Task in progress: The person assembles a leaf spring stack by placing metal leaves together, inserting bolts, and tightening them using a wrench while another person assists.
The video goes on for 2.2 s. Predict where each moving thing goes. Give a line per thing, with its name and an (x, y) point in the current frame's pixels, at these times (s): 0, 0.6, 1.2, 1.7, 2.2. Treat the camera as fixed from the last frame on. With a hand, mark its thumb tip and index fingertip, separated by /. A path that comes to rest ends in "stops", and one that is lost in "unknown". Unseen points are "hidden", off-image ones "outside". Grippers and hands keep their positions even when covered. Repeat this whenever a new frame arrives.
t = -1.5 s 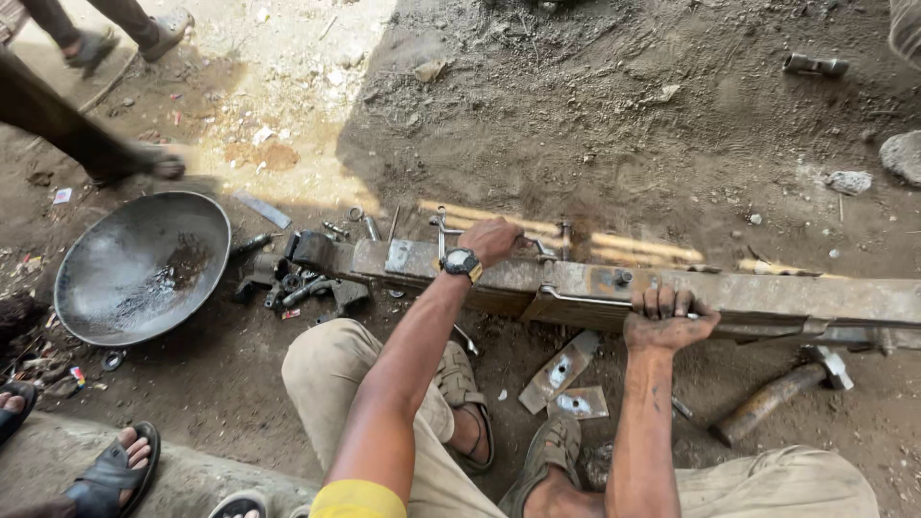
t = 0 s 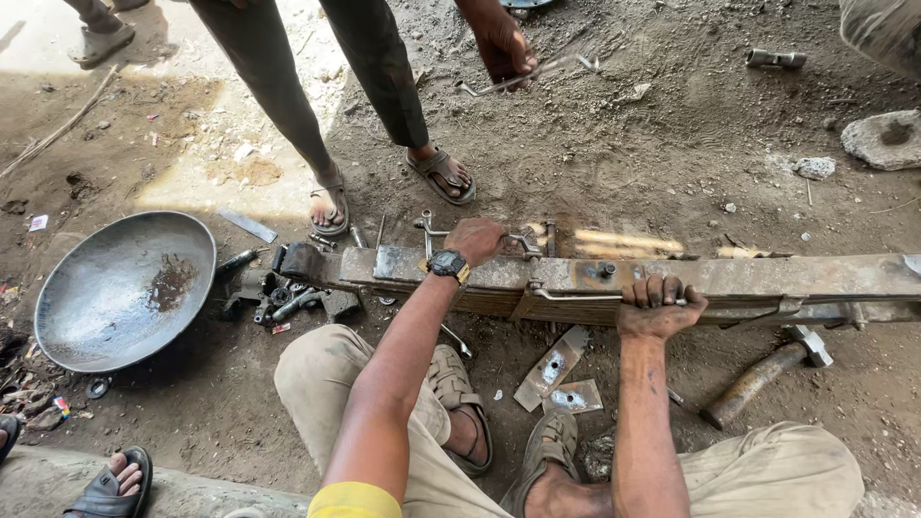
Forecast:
long silver offset ring wrench: (607, 298) (599, 284) (499, 281) (604, 298) (596, 296)
right hand: (697, 284)/(670, 301) (676, 266)/(656, 283) (442, 263)/(447, 264) (691, 287)/(667, 302) (681, 292)/(661, 305)

